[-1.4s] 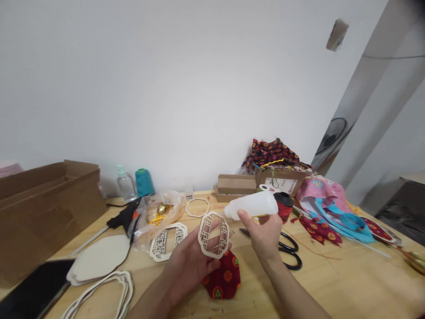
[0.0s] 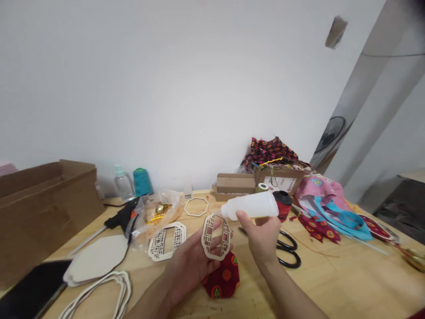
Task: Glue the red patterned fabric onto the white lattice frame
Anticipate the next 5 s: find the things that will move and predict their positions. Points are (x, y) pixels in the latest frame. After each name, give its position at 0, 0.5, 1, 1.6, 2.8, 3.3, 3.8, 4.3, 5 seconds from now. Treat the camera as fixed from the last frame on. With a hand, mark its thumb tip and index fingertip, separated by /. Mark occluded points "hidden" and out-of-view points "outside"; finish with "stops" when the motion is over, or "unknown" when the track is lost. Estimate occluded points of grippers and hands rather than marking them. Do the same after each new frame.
white plastic glue bottle: (252, 206) (254, 205) (259, 205) (253, 206) (248, 211) (250, 210) (245, 217) (248, 215) (248, 223)
left hand: (205, 228)/(221, 220) (205, 228)/(221, 220) (203, 228)/(220, 221) (205, 228)/(222, 221) (205, 228)/(223, 222) (204, 227)/(222, 225) (203, 226)/(222, 225) (198, 224)/(223, 225) (198, 225)/(224, 224)
right hand: (238, 209)/(245, 196) (240, 209)/(249, 194) (244, 207)/(252, 194) (238, 210)/(247, 196) (234, 215)/(241, 200) (235, 217)/(239, 204) (230, 222)/(233, 210) (233, 220)/(239, 203) (229, 228)/(239, 215)

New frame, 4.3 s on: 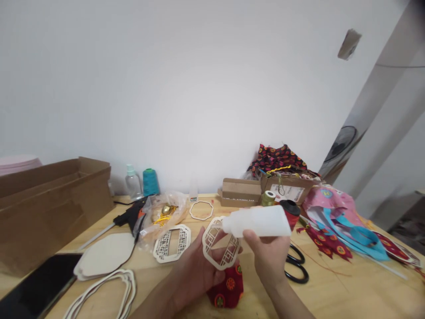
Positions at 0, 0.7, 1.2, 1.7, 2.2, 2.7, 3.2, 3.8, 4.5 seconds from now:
white plastic glue bottle: (258, 222) (257, 231) (254, 237) (253, 238) (256, 233) (251, 239) (253, 236) (249, 240) (248, 241)
right hand: (242, 226)/(248, 210) (238, 234)/(248, 222) (233, 242)/(249, 232) (232, 243)/(246, 231) (234, 240)/(245, 223) (231, 245)/(242, 226) (231, 245)/(241, 221) (227, 251)/(239, 228) (226, 254)/(234, 231)

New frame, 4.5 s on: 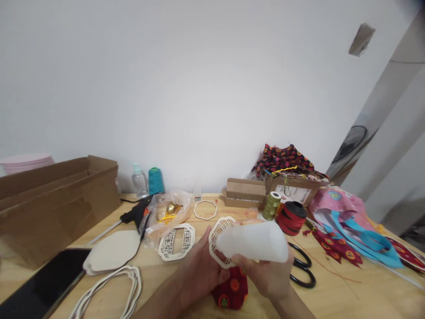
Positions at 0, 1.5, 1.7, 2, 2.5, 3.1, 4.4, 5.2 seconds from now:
white lattice frame: (223, 242) (211, 227) (215, 228) (215, 227) (211, 226) (212, 225) (210, 229) (216, 235)
white plastic glue bottle: (254, 242) (255, 247) (254, 250) (254, 250) (253, 251) (249, 249) (283, 224) (279, 226)
left hand: (213, 229)/(233, 231) (197, 222)/(214, 211) (203, 224)/(217, 210) (203, 225)/(215, 211) (201, 223)/(211, 208) (202, 224)/(211, 207) (196, 224)/(215, 208) (202, 226)/(222, 215)
right hand: (232, 255)/(240, 231) (234, 256)/(246, 231) (230, 262)/(244, 243) unknown

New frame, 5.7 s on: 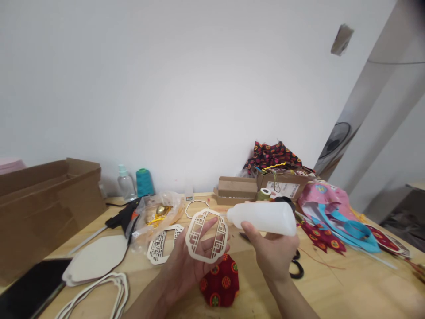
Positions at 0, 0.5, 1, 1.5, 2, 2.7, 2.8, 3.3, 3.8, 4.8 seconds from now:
white lattice frame: (207, 236) (206, 235) (204, 234) (206, 235) (206, 235) (204, 234) (203, 232) (203, 233) (200, 232) (199, 230)
left hand: (193, 224)/(214, 219) (194, 223)/(214, 218) (190, 223)/(213, 218) (194, 223)/(214, 218) (192, 223)/(213, 217) (190, 221)/(213, 216) (189, 222)/(213, 216) (190, 221)/(211, 216) (190, 222)/(211, 216) (189, 223)/(207, 214)
right hand: (244, 219)/(252, 207) (244, 218)/(252, 210) (245, 218)/(250, 214) (244, 219)/(252, 211) (244, 219)/(252, 209) (244, 220)/(250, 214) (243, 221)/(249, 218) (244, 220)/(251, 215) (244, 220)/(250, 217) (240, 226)/(246, 219)

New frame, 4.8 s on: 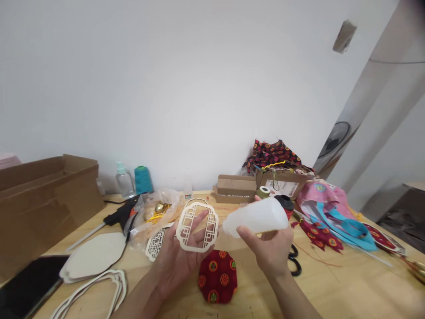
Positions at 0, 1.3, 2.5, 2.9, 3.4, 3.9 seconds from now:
white plastic glue bottle: (257, 218) (255, 219) (250, 226) (248, 227) (246, 232) (241, 235)
right hand: (238, 224)/(245, 217) (236, 229)/(251, 196) (229, 238)/(250, 198) (229, 241)/(246, 199) (224, 248)/(237, 214) (222, 250)/(235, 210)

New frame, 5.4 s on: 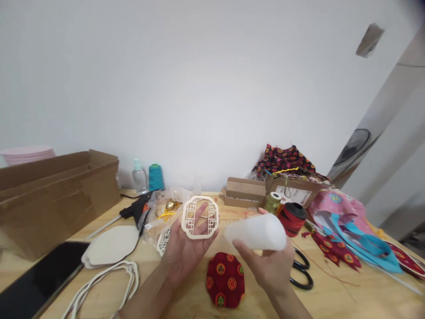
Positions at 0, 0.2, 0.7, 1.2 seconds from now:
white lattice frame: (200, 217) (197, 217) (193, 220) (191, 223)
white plastic glue bottle: (257, 233) (275, 222) (252, 204) (235, 209)
left hand: (191, 214)/(204, 203) (186, 215)/(201, 200) (178, 216)/(200, 199) (177, 219)/(195, 199)
right hand: (238, 239)/(250, 223) (258, 221)/(266, 212) (252, 215)/(256, 191) (222, 235)/(218, 215)

